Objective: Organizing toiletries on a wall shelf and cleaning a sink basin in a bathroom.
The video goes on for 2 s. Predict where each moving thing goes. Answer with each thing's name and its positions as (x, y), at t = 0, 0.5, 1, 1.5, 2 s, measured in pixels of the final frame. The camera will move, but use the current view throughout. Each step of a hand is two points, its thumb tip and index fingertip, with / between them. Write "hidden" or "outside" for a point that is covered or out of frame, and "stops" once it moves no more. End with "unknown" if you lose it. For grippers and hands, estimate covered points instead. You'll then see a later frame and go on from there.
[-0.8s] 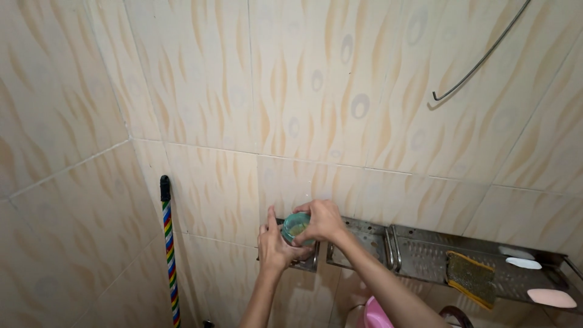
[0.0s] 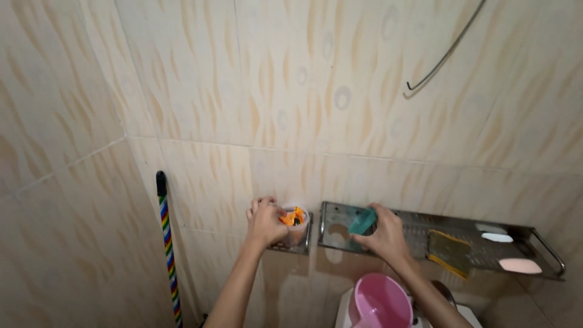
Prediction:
orange detergent packet: (293, 218) (296, 210) (294, 216) (301, 209) (310, 197)
left hand: (282, 225)/(285, 216) (284, 215)/(287, 211) (279, 214)/(279, 208) (295, 181)/(286, 179) (310, 155)/(305, 167)
right hand: (353, 234)/(369, 204) (350, 240)/(363, 216) (331, 250)/(328, 235) (336, 232)/(334, 218) (325, 206)/(339, 186)

